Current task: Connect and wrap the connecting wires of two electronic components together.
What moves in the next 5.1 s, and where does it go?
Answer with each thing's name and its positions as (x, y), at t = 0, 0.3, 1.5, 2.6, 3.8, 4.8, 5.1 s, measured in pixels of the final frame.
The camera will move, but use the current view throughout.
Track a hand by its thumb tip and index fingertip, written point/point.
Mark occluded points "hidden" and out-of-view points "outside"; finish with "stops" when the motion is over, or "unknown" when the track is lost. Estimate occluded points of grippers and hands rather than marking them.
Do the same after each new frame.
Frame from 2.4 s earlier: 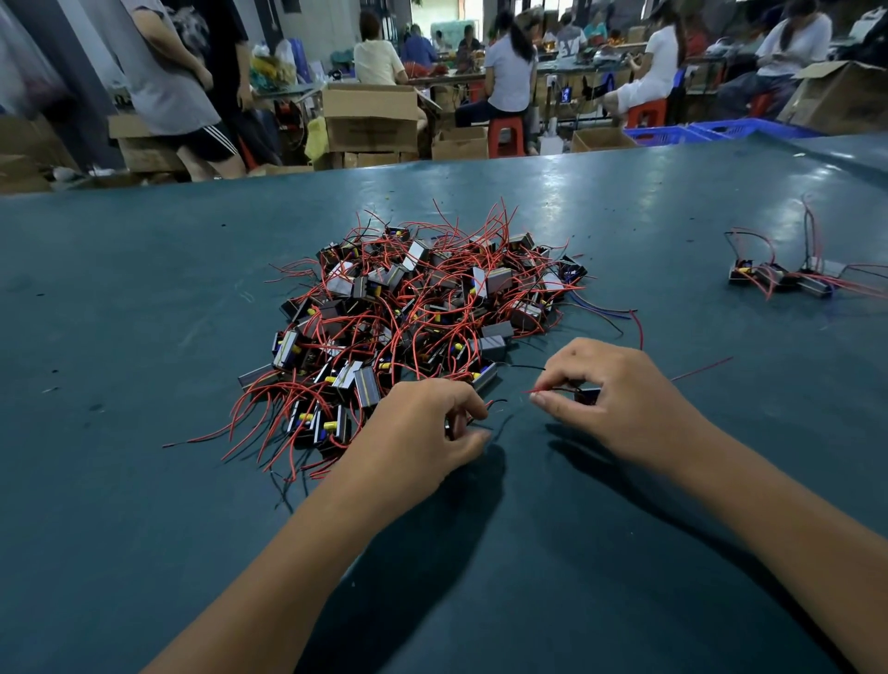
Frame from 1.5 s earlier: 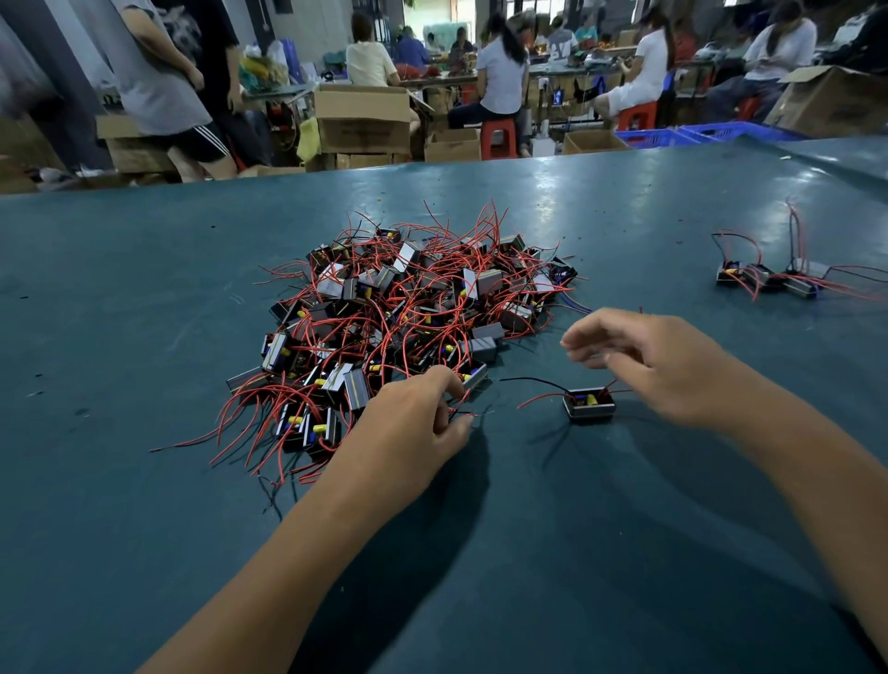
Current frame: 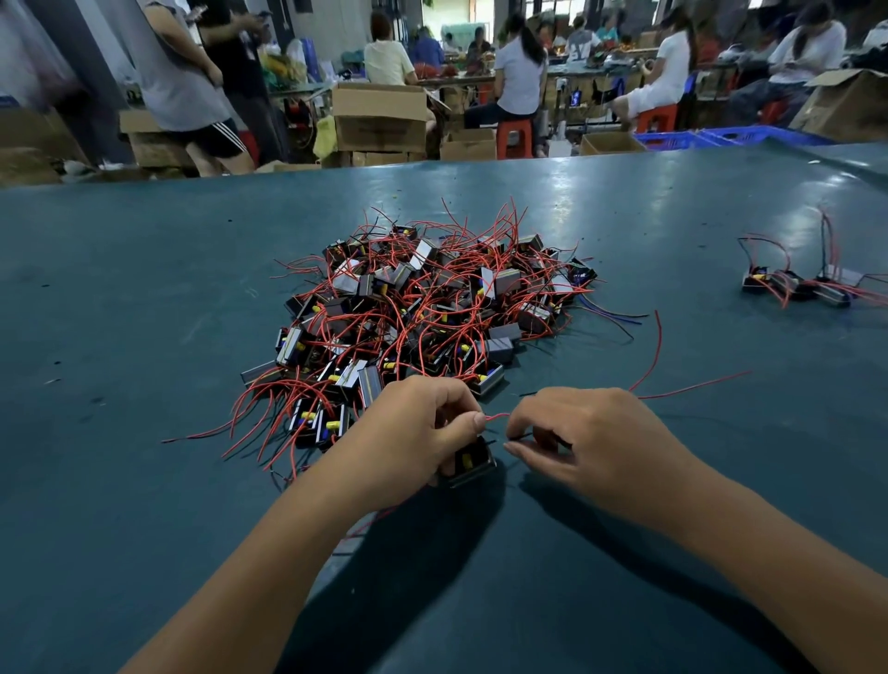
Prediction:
small black electronic module with yellow part and red wires: (468, 463) (469, 460) (484, 463) (457, 475) (456, 471) (412, 475) (412, 475)
small black electronic module with yellow part and red wires: (551, 441) (556, 442) hidden hidden (575, 405) (604, 417) (608, 409)
left hand: (482, 415)/(475, 435) (475, 412)/(468, 435) (491, 447)/(508, 442) (467, 391)/(470, 406) (449, 400)/(467, 386) (437, 414)/(447, 409) (450, 429)/(457, 408)
right hand: (508, 447)/(517, 442) (518, 453)/(522, 451) (504, 418)/(522, 424) (527, 441)/(536, 433) (564, 367)/(555, 400) (578, 410)/(565, 386) (569, 431)/(563, 414)

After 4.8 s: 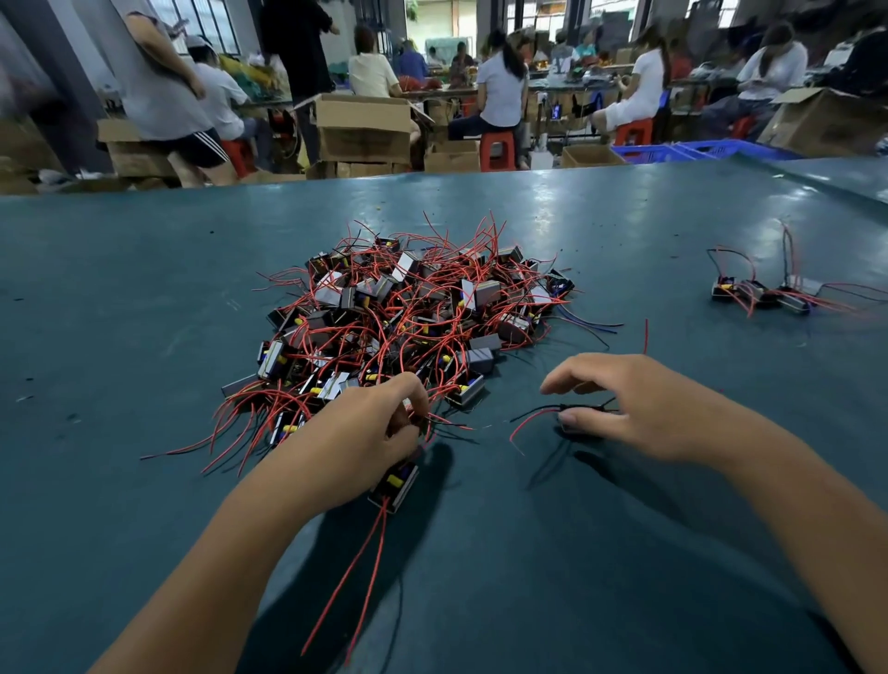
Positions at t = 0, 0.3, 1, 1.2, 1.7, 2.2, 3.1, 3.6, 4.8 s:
small black electronic module with yellow part and red wires: (394, 485) (393, 485) (397, 490) (404, 489) (415, 493) (439, 494) (444, 498) stops
left hand: (419, 424)/(428, 419) (432, 438)/(438, 417) (451, 436)/(454, 432) (457, 425)/(457, 435) (460, 407)/(468, 428) (472, 404)/(483, 426) (477, 406)/(483, 434) (491, 413)/(496, 435) (495, 400)/(486, 409)
right hand: (555, 417)/(543, 393) (547, 438)/(540, 421) (524, 429)/(502, 420) (518, 424)/(508, 428) (505, 400)/(487, 400) (502, 401)/(506, 412) (490, 406)/(488, 407) (495, 400)/(496, 404) (493, 413)/(497, 425)

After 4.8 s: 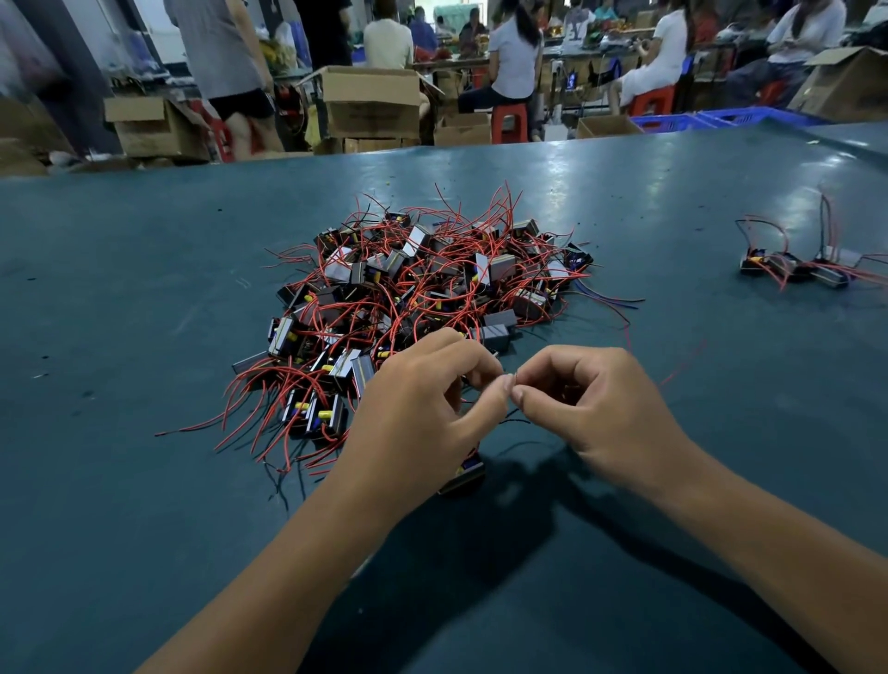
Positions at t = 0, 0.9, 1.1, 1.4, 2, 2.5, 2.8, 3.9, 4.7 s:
left hand: (511, 375)/(501, 385) (478, 385)/(492, 374) (488, 399)/(496, 372) (505, 396)/(504, 387) (504, 394)/(495, 393) (491, 375)/(486, 387) (490, 382)/(492, 376) (493, 371)/(491, 373) (502, 388)/(493, 401)
right hand: (509, 389)/(512, 401) (518, 397)/(518, 403) (517, 405)/(515, 407) (519, 405)/(511, 405) (515, 401)/(509, 403) (516, 395)/(516, 401) stops

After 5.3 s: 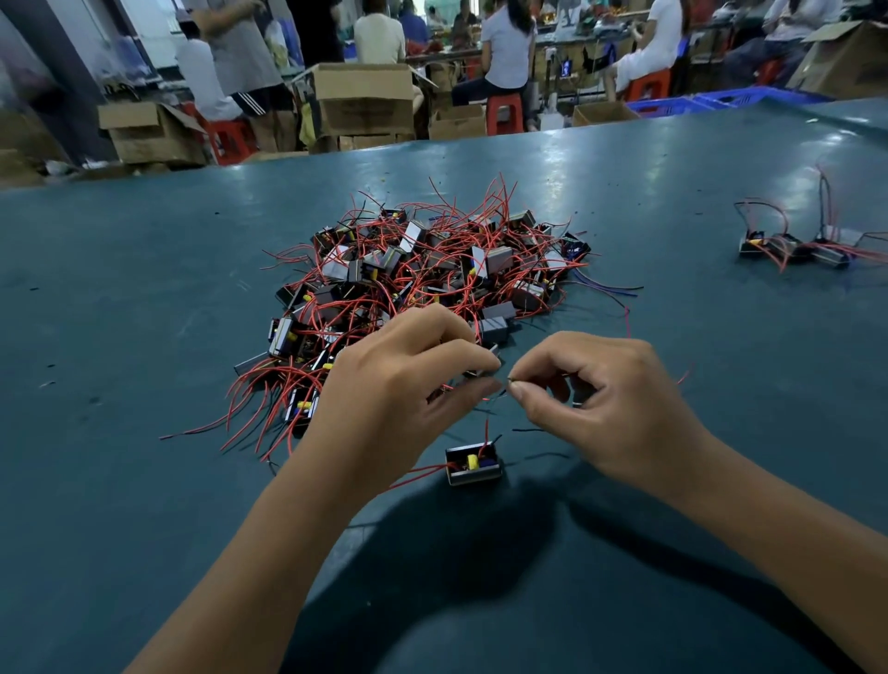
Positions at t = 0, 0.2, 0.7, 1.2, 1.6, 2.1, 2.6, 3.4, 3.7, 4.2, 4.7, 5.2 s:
small black electronic module with yellow part and red wires: (473, 464) (473, 464) (474, 464) (472, 462) (472, 457) (471, 457) (474, 458) (476, 458) (472, 457) (468, 452) (481, 447) (493, 436)
small black electronic module with yellow part and red wires: (583, 391) (583, 391) (584, 398) (586, 397) (587, 396) (584, 399) hidden hidden (584, 433) (602, 412) (601, 425) (597, 425)
left hand: (489, 370)/(485, 358) (489, 370)/(485, 356) (495, 373)/(492, 380) (495, 378)/(499, 401) (478, 367)/(487, 361) (495, 364)/(491, 362) (504, 371)/(496, 374) (510, 392)/(493, 389) (501, 382)/(493, 392) (495, 378)/(488, 393) (510, 400)/(500, 386) (512, 395)/(503, 388)
right hand: (514, 384)/(516, 389) (513, 386)/(515, 391) (518, 381)/(513, 387) (513, 366)/(515, 378) (517, 373)/(519, 380) (514, 378)/(517, 383) (515, 382)/(512, 385) (508, 371)/(509, 375) (515, 363)/(516, 369) (543, 348)/(537, 354) (542, 351)/(550, 364) (548, 341)/(552, 359)

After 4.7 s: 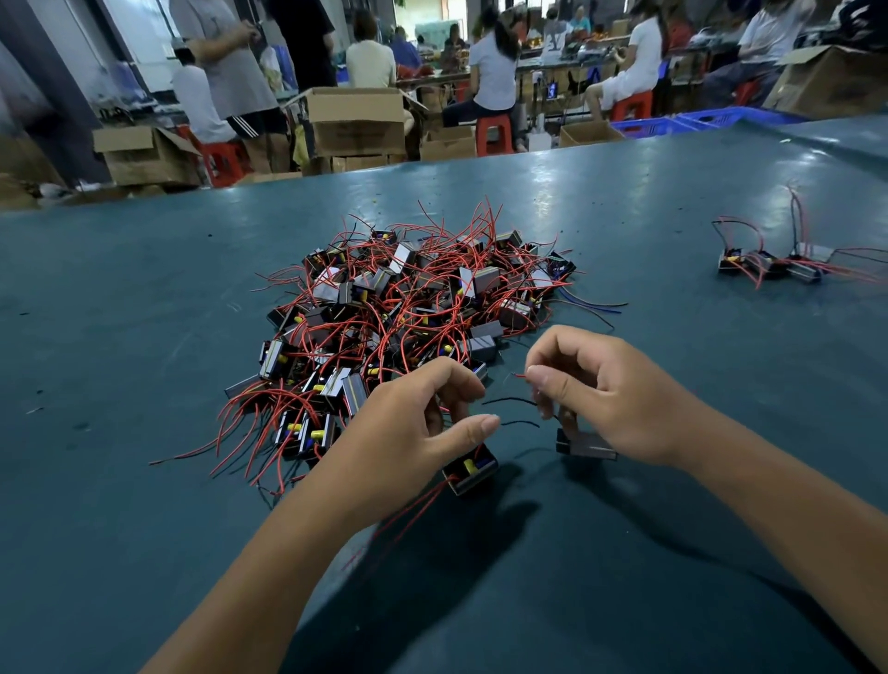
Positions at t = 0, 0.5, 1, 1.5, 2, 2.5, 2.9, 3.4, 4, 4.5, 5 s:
small black electronic module with yellow part and red wires: (469, 468) (480, 457) (484, 457) (474, 460) (474, 468) (474, 476) (471, 469) (476, 463) (480, 463) (471, 466) (481, 470)
small black electronic module with yellow part and red wires: (586, 443) (581, 444) (595, 454) (592, 441) (588, 449) (585, 450) (578, 458) (579, 459) (577, 455) (568, 458) (566, 458)
left hand: (496, 421)/(486, 407) (498, 416)/(489, 409) (492, 422)/(497, 416) (479, 425)/(482, 426) (528, 445)/(509, 426) (491, 408)/(489, 422) (476, 393)/(477, 406) (474, 386)/(475, 399) (488, 393)/(485, 411) (484, 383)/(483, 402) (496, 388)/(494, 406)
right hand: (526, 372)/(534, 385) (532, 362)/(537, 380) (522, 397)/(522, 391) (535, 388)/(539, 393) (519, 387)/(522, 403) (519, 357)/(512, 365) (510, 367)/(502, 385) (520, 363)/(514, 373) (510, 364)/(506, 373) (501, 374)/(499, 380) (500, 377)/(501, 385)

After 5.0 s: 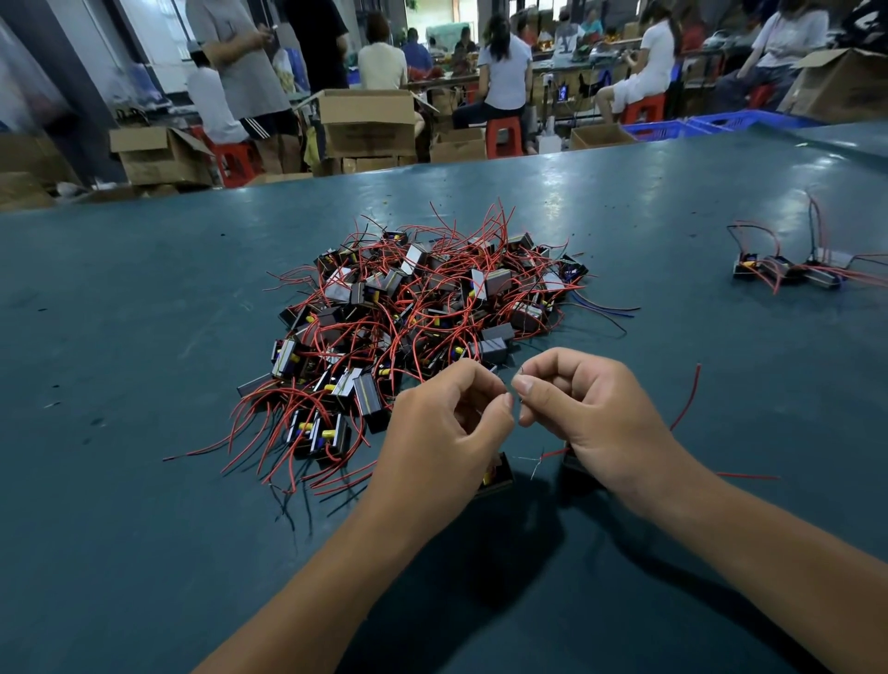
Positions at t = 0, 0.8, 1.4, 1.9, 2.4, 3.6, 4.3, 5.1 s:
small black electronic module with yellow part and red wires: (494, 474) (493, 497) (492, 492) (492, 497) (493, 499) (497, 495) (495, 495) (490, 492)
small black electronic module with yellow part and red wires: (580, 463) hidden hidden hidden (579, 423) (581, 418) (579, 421) (560, 411)
left hand: (509, 391)/(508, 409) (495, 389)/(489, 423) (496, 404)/(500, 392) (503, 406)/(502, 409) (504, 415)/(497, 415) (495, 408)/(503, 393) (505, 405)/(503, 403) (482, 394)/(488, 402)
right hand: (513, 380)/(515, 388) (509, 420)/(509, 417) (512, 412)/(518, 416) (517, 429)/(519, 431) (516, 428)/(518, 429) (522, 417)/(525, 421) (520, 421)/(520, 422) (515, 409)/(522, 412)

